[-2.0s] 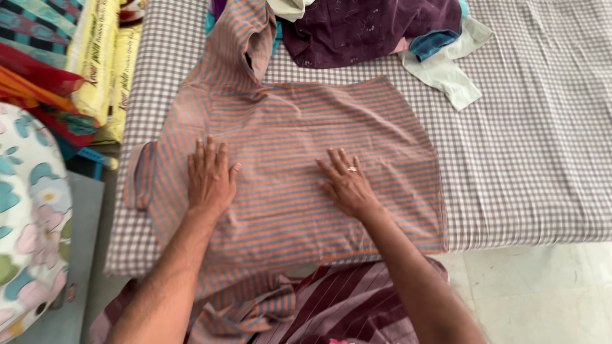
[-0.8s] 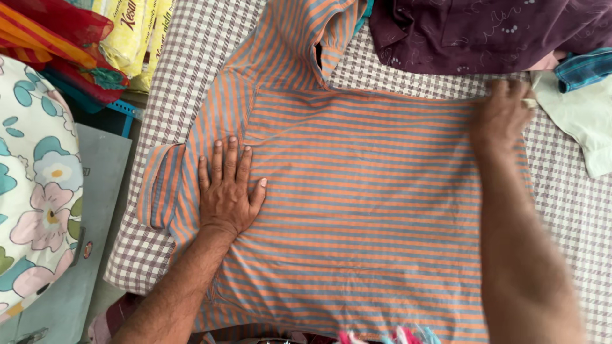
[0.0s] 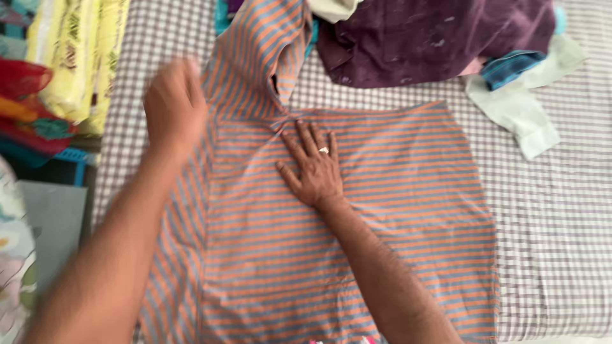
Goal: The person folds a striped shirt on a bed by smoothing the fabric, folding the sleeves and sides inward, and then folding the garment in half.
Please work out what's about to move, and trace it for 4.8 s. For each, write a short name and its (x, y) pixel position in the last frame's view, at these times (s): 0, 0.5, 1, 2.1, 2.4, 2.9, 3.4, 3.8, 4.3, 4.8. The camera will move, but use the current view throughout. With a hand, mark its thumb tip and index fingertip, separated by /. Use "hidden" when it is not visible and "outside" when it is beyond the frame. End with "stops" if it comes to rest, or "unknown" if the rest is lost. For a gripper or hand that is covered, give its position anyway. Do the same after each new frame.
left hand: (193, 66)/(191, 79) (291, 55)/(272, 59) (246, 41)/(221, 19) (173, 142)/(157, 127) (224, 193)/(193, 160) (170, 271)/(139, 237) (166, 271)/(137, 237) (161, 277)/(128, 239) (153, 278)/(127, 243) (129, 287)/(115, 251)
right hand: (279, 164)/(286, 131) (280, 160)/(290, 131) (282, 160)/(288, 129) (281, 160)/(289, 131) (281, 161)/(289, 131) (279, 166)/(286, 132) (249, 173)/(246, 148) (123, 230)/(140, 185) (132, 137)/(156, 100) (129, 256)/(132, 204)

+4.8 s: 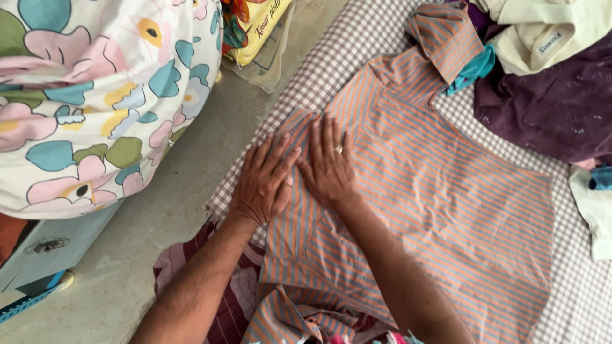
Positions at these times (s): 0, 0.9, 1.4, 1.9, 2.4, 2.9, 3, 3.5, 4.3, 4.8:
left hand: (290, 178)/(295, 147) (285, 169)/(286, 145) (297, 168)/(296, 143) (345, 219)/(337, 186) (343, 218)/(336, 185) (386, 265)/(383, 229) (385, 264)/(382, 229) (388, 265)/(384, 229) (360, 208)/(352, 168) (359, 210)/(357, 168)
right hand: (298, 156)/(318, 122) (263, 271)/(276, 215) (299, 245)/(325, 204) (368, 253)/(394, 228) (516, 331)/(539, 328) (417, 290)/(437, 264) (444, 303)/(464, 280) (490, 325)/(516, 312) (488, 318)/(511, 303) (345, 214)/(354, 183)

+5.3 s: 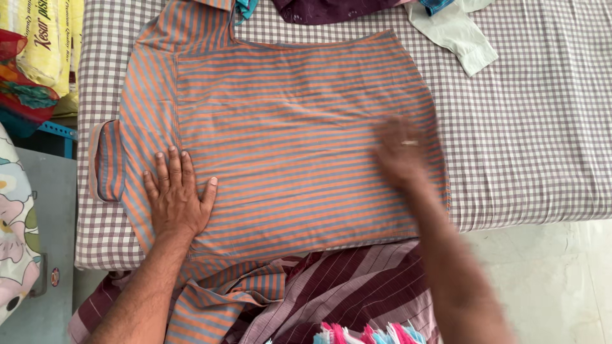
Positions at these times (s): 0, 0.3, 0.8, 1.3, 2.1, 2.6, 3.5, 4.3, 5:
left hand: (214, 180)/(183, 152) (213, 182)/(184, 153) (210, 180)/(180, 151) (242, 178)/(218, 148) (206, 211)/(176, 186) (220, 142)/(199, 116) (217, 146)/(196, 115) stops
right hand: (371, 147)/(378, 119) (375, 147)/(387, 127) (386, 195)/(389, 167) (397, 193)/(403, 165) (398, 195)/(406, 168) (394, 194)/(400, 166) (205, 154)/(203, 125) (288, 183)/(283, 154) (268, 143)/(265, 117)

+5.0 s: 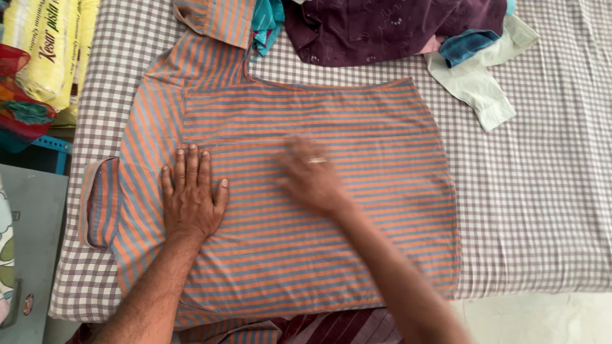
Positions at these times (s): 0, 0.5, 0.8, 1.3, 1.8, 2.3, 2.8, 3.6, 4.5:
left hand: (224, 181)/(205, 152) (219, 183)/(200, 153) (221, 182)/(203, 153) (220, 186)/(201, 155) (220, 184)/(201, 153) (221, 183)/(201, 151) (220, 183)/(199, 152) (230, 187)/(209, 157) (273, 134)/(266, 101)
right hand: (282, 182)/(281, 153) (375, 118)/(388, 95) (307, 154)/(303, 128) (388, 101)/(405, 83) (240, 114)/(260, 83) (316, 162)/(318, 134) (362, 166)/(374, 140) (316, 182)/(333, 156) (292, 182)/(312, 154)

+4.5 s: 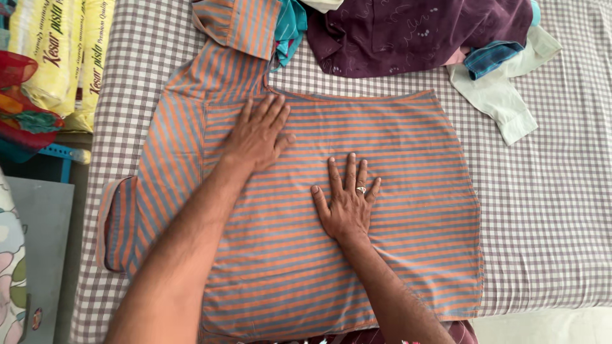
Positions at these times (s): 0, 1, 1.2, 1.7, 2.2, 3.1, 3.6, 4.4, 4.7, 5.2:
orange and blue striped shirt: (306, 210) (306, 210) (312, 211) (327, 205) stops
left hand: (293, 137)/(286, 104) (164, 101)/(143, 88) (178, 106)/(160, 100) (225, 152)/(191, 121) (194, 111)/(171, 82) (234, 139)/(205, 107) (231, 140)/(203, 108) (242, 141)/(213, 109) (206, 129)/(188, 101) (196, 184)/(166, 149)
right hand: (314, 188)/(333, 158) (317, 186)/(336, 158) (317, 186)/(336, 158) (317, 186)/(336, 159) (316, 186)/(336, 158) (311, 184)/(331, 155) (245, 141)/(244, 108) (303, 189)/(312, 156) stops

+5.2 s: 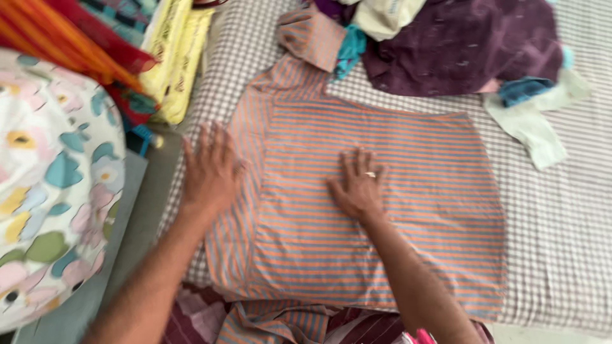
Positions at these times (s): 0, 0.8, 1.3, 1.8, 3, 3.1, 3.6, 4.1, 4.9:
orange and blue striped shirt: (354, 201) (354, 201) (354, 201) (354, 201) (354, 201) (354, 201) (354, 201) (354, 201) (334, 152)
left hand: (246, 162)/(228, 131) (270, 179)/(256, 151) (297, 242)/(287, 212) (269, 255)/(248, 224) (282, 297)/(281, 242) (271, 285)/(281, 241) (258, 274)/(287, 240) (279, 290)/(282, 231) (249, 39)/(246, 34)
right hand: (328, 179)/(342, 153) (473, 207)/(492, 189) (322, 245)/(327, 216) (428, 258)/(436, 240) (469, 277)/(485, 252) (470, 277)/(486, 251) (471, 273)/(483, 249) (471, 273)/(483, 247) (455, 83)/(457, 60)

